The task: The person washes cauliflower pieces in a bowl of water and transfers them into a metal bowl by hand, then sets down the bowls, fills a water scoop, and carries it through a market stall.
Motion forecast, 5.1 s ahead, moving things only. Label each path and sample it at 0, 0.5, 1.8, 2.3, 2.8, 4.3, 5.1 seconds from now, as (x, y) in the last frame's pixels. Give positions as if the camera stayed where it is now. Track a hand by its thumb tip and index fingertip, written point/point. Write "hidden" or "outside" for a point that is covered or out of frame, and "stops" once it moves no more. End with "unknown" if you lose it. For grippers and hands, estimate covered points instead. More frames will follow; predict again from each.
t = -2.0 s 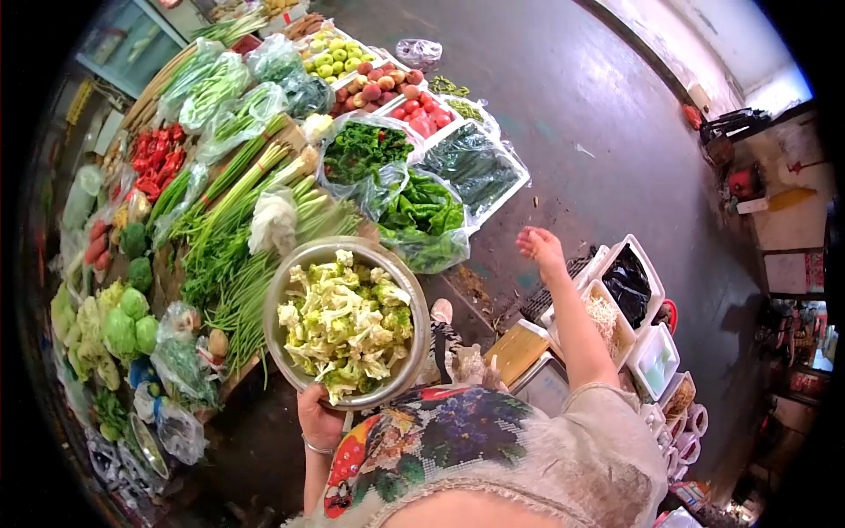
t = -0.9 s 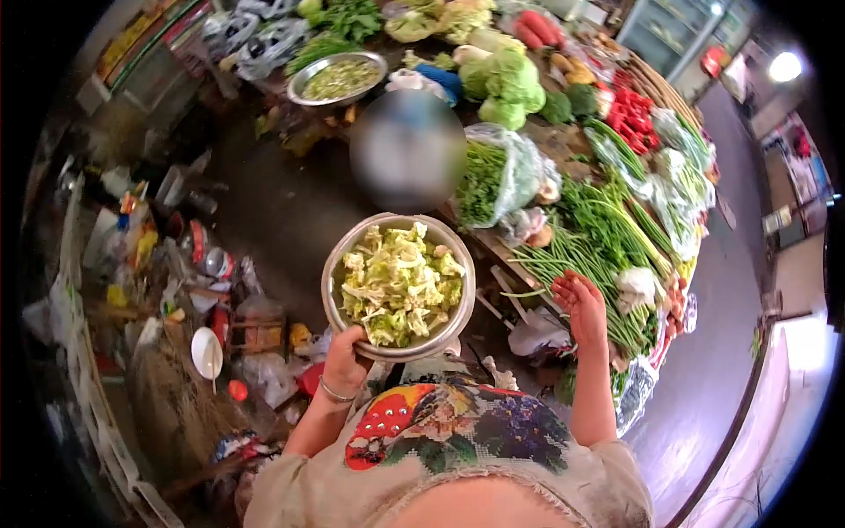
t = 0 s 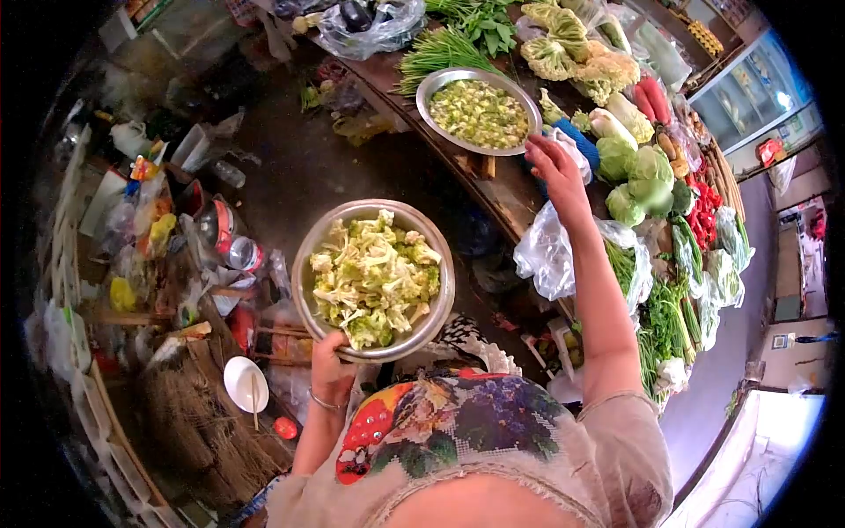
metal bowl of cauliflower: (374, 280) (365, 179) (391, 125) (386, 127) (382, 132) (386, 129) (392, 125)
left hand: (354, 345)/(348, 345) (338, 222)/(337, 223) (358, 157)/(348, 154) (357, 162)/(344, 160) (346, 161)/(341, 158) (347, 158)/(342, 160) (363, 165)/(349, 162)
right hand: (536, 150)/(532, 137) (455, 126)/(476, 92) (460, 114)/(466, 104) (453, 115)/(463, 78) (465, 98)/(477, 102) (456, 142)/(467, 99) (492, 103)/(487, 92)

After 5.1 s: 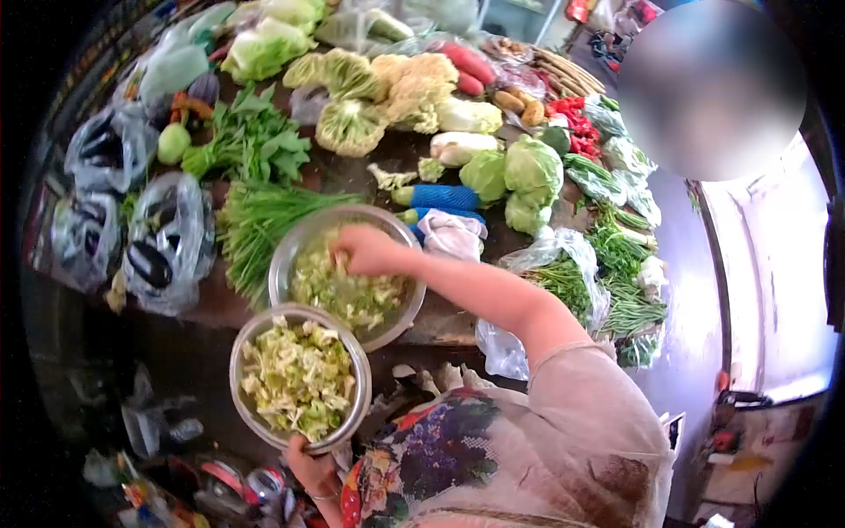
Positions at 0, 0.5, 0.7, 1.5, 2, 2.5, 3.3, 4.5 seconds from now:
metal bowl of cauliflower: (300, 378) (291, 379) (293, 361) (288, 362) (282, 387) (271, 398) (274, 398) (270, 386)
handful of cauliflower florets: (341, 264) (328, 259) (299, 274) hidden hidden hidden hidden hidden
left hand: (323, 437)/(311, 444) (295, 440)/(299, 445) (312, 433)/(307, 424) (297, 418)/(290, 398) (309, 451)/(305, 456) (289, 459)/(282, 459) (291, 461)/(287, 463) (295, 446)/(296, 453)
right hand: (353, 264)/(338, 255) (338, 268)/(323, 261) (311, 278)/(292, 267) (283, 393)/(235, 358) (314, 293)/(303, 228) (306, 294)/(301, 279) (326, 303)/(304, 289) (304, 273)/(296, 263)

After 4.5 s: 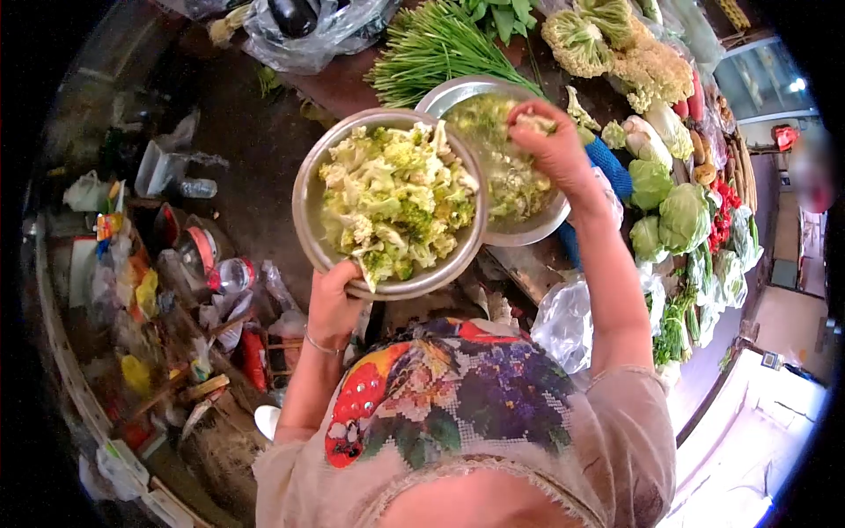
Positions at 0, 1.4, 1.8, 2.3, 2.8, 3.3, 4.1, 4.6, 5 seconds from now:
metal bowl of cauliflower: (389, 203) (491, 162) (493, 136) (537, 84) (529, 69) (510, 82) (482, 95) (462, 106) (453, 121)
left hand: (365, 274)/(362, 282) (461, 199)/(467, 166) (444, 184)/(444, 177) (465, 112)/(455, 100) (467, 121)/(449, 94) (417, 108)/(438, 80) (386, 131)/(411, 120) (371, 152)/(393, 127) (367, 170)/(378, 171)
right hand: (514, 137)/(511, 124) (532, 131)/(539, 84) (559, 160)/(566, 132) (495, 186)/(497, 165) (489, 163)/(510, 113) (496, 154)/(494, 144) (489, 203)/(497, 132) (475, 169)/(467, 140) (540, 136)/(529, 114)

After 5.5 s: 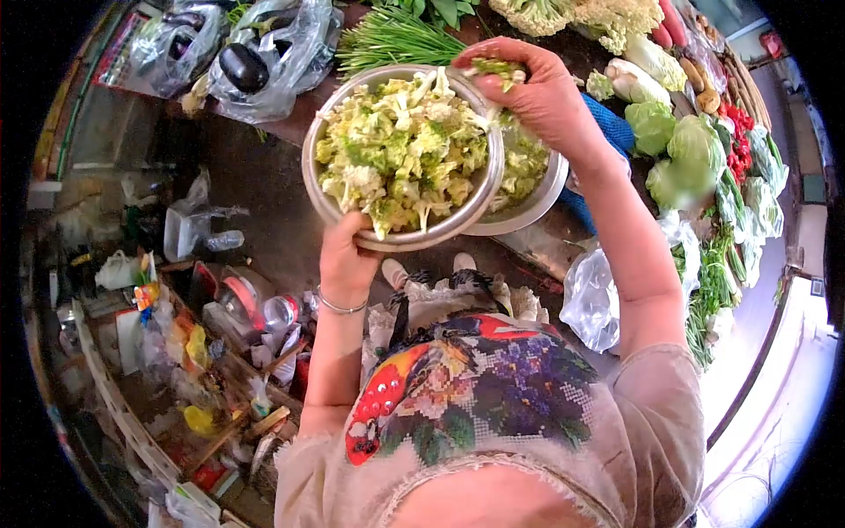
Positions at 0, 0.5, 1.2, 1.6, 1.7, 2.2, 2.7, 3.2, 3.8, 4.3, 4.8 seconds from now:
metal bowl of cauliflower: (403, 157) (434, 145) (436, 143) (418, 137) (415, 132) (449, 80) (413, 85) (388, 108) (389, 135) (413, 145) (427, 149)
handful of cauliflower florets: hidden hidden hidden hidden hidden hidden hidden hidden (508, 143) (443, 90) hidden
left hand: (362, 215)/(367, 196) (407, 195)/(408, 164) (397, 199)/(402, 175) (364, 189)/(376, 175) (359, 186)/(371, 175) (393, 124)/(404, 121) (346, 136)/(364, 114) (320, 162)/(334, 138) (338, 195)/(348, 171) (378, 205)/(380, 172) (396, 205)/(397, 170)
right hand: (474, 87)/(461, 70) (417, 168)/(385, 93) (555, 48)/(511, 27) (496, 132)/(494, 96) (487, 159)/(486, 120) (496, 171)/(487, 156) (463, 164)/(472, 95) (443, 183)/(427, 163) (504, 154)/(493, 142) (435, 132)/(424, 81) (427, 162)/(427, 72)

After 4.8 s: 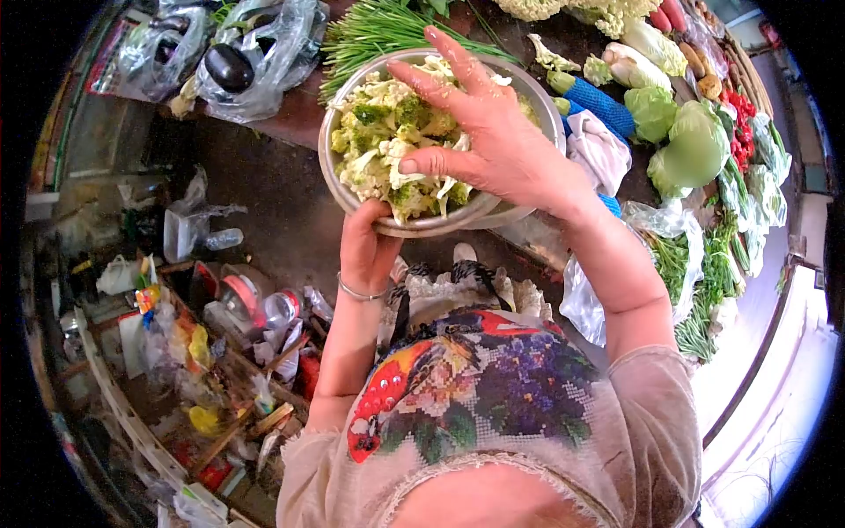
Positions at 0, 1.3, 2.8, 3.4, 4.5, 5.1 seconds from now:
metal bowl of cauliflower: (417, 143) (357, 124) (410, 139) (446, 139) (402, 142) (379, 116)
handful of cauliflower florets: hidden (502, 108) (467, 57) hidden hidden hidden
left hand: (386, 202)/(387, 166) (312, 204)/(314, 178) (371, 201)/(377, 174) (409, 204)/(406, 163) (333, 208)/(350, 191) (315, 195)/(332, 166)
right hand: (412, 159)/(408, 64) (501, 117)/(486, 102) (458, 74)/(439, 46) (426, 95)/(414, 35) (462, 114)/(466, 79) (428, 175)/(424, 168)

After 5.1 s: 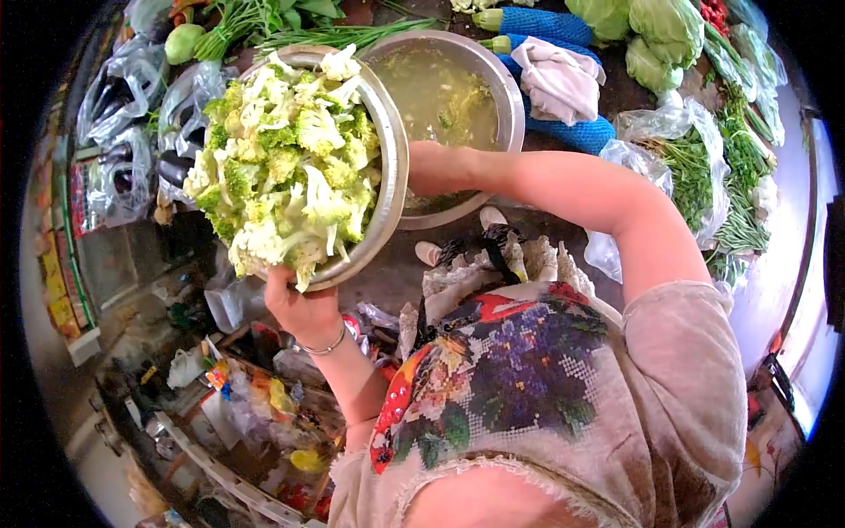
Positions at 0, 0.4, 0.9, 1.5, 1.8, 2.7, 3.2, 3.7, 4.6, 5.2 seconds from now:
metal bowl of cauliflower: (304, 168) (307, 173) (311, 177) (303, 183) (293, 183) (292, 187) (319, 181) (361, 158) (367, 157) (349, 171)
handful of cauliflower florets: hidden hidden hidden (439, 105) (390, 84) (412, 81) (428, 80) (290, 165) hidden hidden
left hand: (284, 266)/(286, 234) (276, 272)/(279, 239) (278, 273)/(283, 240) (273, 280)/(278, 248) (270, 280)/(270, 246) (270, 283)/(270, 249) (302, 269)/(300, 242) (350, 232)/(347, 206) (362, 232)/(353, 203) (328, 255)/(330, 230)
right hand: (399, 177)/(392, 173) (408, 113)/(394, 99) (453, 172)/(429, 155) (402, 89)/(406, 100) (392, 98)/(379, 85) (390, 185)/(374, 177) (413, 39)/(392, 59) (297, 188)/(263, 179) (309, 26)/(284, 36) (435, 39)/(402, 35)

